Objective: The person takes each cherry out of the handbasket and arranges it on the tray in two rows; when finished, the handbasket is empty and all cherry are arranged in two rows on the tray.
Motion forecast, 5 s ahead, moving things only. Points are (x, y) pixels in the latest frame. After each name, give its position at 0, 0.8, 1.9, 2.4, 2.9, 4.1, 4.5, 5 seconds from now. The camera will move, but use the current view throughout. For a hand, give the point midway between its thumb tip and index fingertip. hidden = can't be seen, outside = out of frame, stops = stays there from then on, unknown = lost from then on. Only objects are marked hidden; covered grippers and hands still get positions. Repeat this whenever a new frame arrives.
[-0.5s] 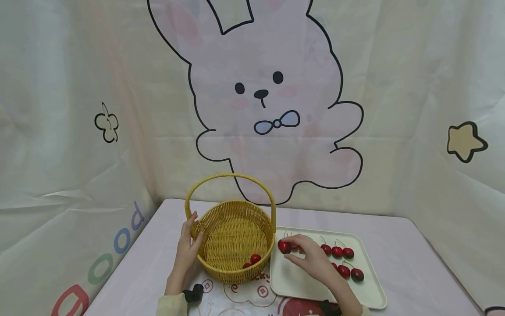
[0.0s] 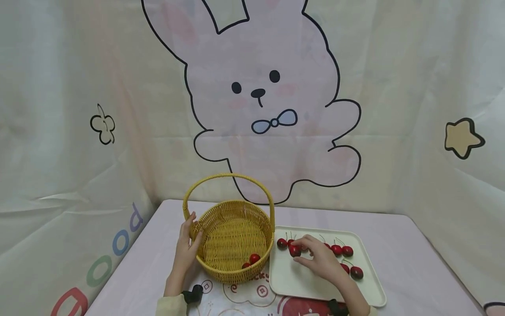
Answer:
red cherry: (295, 250) (304, 261) stops
right hand: (298, 254) (306, 264) (308, 265) (307, 262) (299, 255) (260, 246) (254, 257) (254, 260)

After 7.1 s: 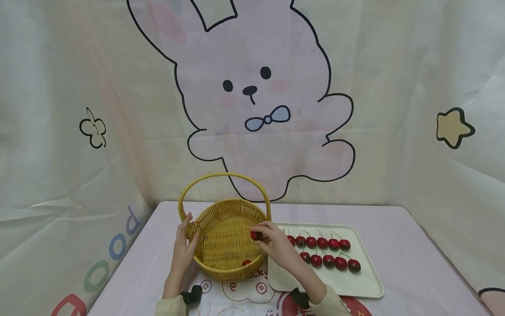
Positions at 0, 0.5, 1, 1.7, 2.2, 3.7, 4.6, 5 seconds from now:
red cherry: (256, 234) (271, 244) (285, 249) (290, 251) (291, 254) (293, 256) hidden hidden
right hand: (256, 238) (271, 248) (287, 252) (291, 255) (292, 258) (294, 257) (270, 247) (257, 248)

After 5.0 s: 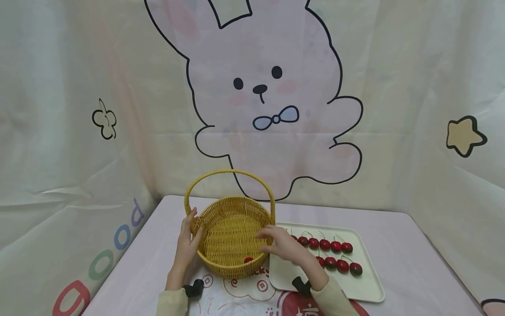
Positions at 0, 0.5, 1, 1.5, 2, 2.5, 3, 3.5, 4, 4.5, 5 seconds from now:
red cherry: (249, 260) (249, 260) (249, 260) (247, 256) (246, 247) (246, 245) (246, 238) (254, 238) (268, 240) (279, 245) (285, 245)
right hand: (260, 245) (251, 251) (248, 257) (247, 260) (246, 254) (244, 252) (243, 243) (251, 242) (265, 244) (278, 249) (284, 248)

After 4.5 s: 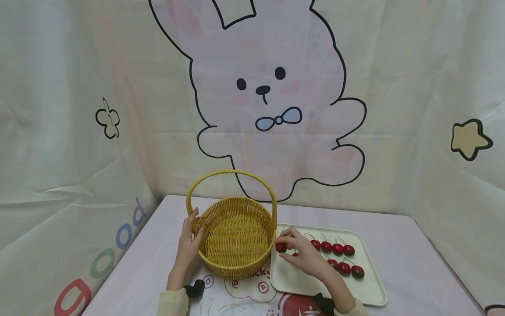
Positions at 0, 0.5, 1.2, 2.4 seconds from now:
red cherry: (281, 247) (286, 246) (284, 253) (283, 257)
right hand: (280, 251) (286, 250) (285, 257) (285, 261)

